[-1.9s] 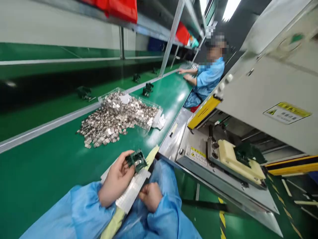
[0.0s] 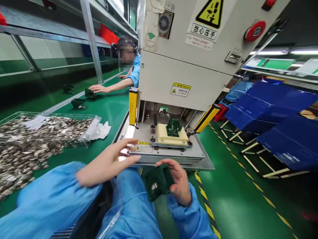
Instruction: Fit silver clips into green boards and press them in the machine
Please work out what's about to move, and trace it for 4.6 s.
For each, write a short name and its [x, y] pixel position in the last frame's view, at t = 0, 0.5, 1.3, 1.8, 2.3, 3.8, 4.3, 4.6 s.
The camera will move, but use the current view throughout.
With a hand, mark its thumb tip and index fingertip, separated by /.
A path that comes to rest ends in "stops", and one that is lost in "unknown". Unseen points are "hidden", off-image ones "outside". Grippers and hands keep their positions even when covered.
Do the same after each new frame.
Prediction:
green plastic board: [158, 182] [192, 139] [170, 125] stops
green plastic board: [173, 127] [168, 125] [126, 168] [135, 165] outside outside stops
left hand: [139, 158]/[140, 142] [172, 131]/[162, 114] [129, 169]/[130, 155] [127, 173]/[133, 157] outside unknown
right hand: [172, 191]/[163, 161] [198, 142]/[201, 132] [205, 154]/[203, 155] [209, 152]/[205, 154] [144, 161]/[148, 152] [64, 161]/[70, 159] unknown

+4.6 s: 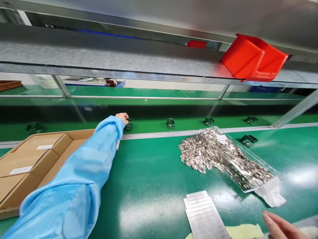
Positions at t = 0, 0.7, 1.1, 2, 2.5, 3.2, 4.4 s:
green plastic board: [128, 125] [164, 177] [181, 192] [194, 224] [194, 231] [201, 231] [215, 218]
left hand: [133, 119]/[131, 118] [167, 195]/[165, 165] [187, 207]/[182, 182] [200, 228]/[200, 212] outside/[199, 218] outside/[216, 228] [230, 231]/[226, 211]

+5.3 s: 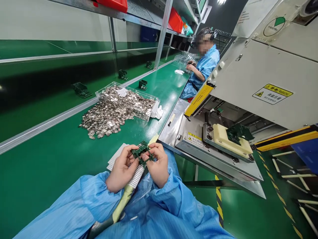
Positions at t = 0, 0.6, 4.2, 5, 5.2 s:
green plastic board: [142, 153] [152, 162] [226, 112] stops
sheet of silver strips: [130, 169] [130, 169] [130, 169] [128, 162] [128, 162]
left hand: [139, 159]/[138, 148] [151, 167]/[149, 155] [52, 119]/[27, 105] [150, 161]/[154, 157] [149, 160]/[153, 155]
right hand: [143, 154]/[144, 157] [157, 181]/[162, 150] [184, 155]/[177, 167] [153, 154]/[148, 163] [160, 155]/[154, 166]

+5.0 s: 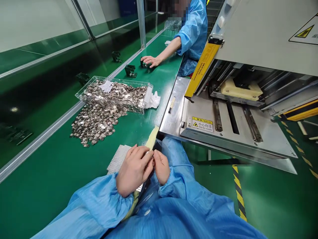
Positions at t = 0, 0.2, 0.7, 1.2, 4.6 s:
left hand: [151, 160]/[156, 154] [150, 159]/[154, 153] [140, 155]/[144, 150] [124, 169]/[126, 157] outside
right hand: [154, 151]/[151, 161] [162, 151]/[158, 163] [148, 166]/[147, 178] [143, 167]/[146, 180] [148, 157]/[152, 157]

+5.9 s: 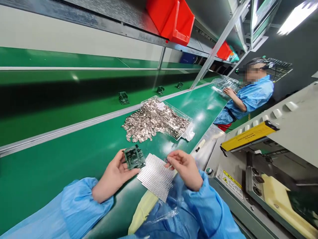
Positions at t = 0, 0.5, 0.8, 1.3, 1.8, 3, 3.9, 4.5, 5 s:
green plastic board: [134, 158] [168, 177] [168, 178] [167, 183] [166, 183] [173, 169] [172, 167] [172, 168] [173, 172]
left hand: [141, 168]/[133, 155] [165, 186]/[164, 168] [164, 186]/[164, 169] [161, 184]/[163, 172] [162, 187]/[162, 173] [170, 171]/[168, 160] [171, 170]/[167, 159] [169, 171]/[166, 159] [168, 175]/[168, 163]
right hand: [166, 157]/[167, 159] [174, 187]/[174, 189] [167, 183]/[167, 184] [167, 183]/[168, 185] [166, 184]/[171, 187] [173, 185]/[165, 194] [165, 189]/[163, 202] [186, 191]/[179, 185] [173, 174]/[174, 177]

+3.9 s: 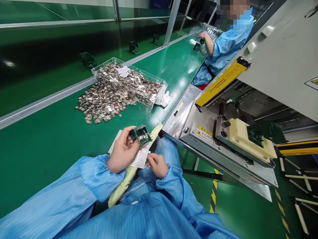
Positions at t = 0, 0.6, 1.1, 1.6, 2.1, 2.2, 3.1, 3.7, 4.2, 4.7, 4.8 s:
green plastic board: [261, 133] [261, 133] [261, 133] [261, 133] [261, 133] [261, 133] [204, 157] [187, 149] [188, 145] [87, 91] [37, 87]
green plastic board: [141, 135] [137, 137] [137, 141] [140, 144] [163, 167] [176, 174] outside [289, 132] stops
left hand: [142, 139]/[138, 129] [139, 141]/[136, 130] [139, 145]/[138, 133] [139, 148]/[141, 136] [155, 165]/[157, 149] [164, 170]/[167, 151] [219, 172]/[222, 148] [191, 161]/[194, 140] [194, 153]/[195, 137] [85, 98]/[80, 79] [42, 90]/[22, 80]
right hand: [146, 156]/[147, 166] [161, 153]/[156, 149] [144, 143]/[145, 145] [142, 142]/[148, 145] [160, 182]/[165, 146] [174, 193]/[176, 152] [280, 142]/[290, 131] [284, 189]/[277, 182] unknown

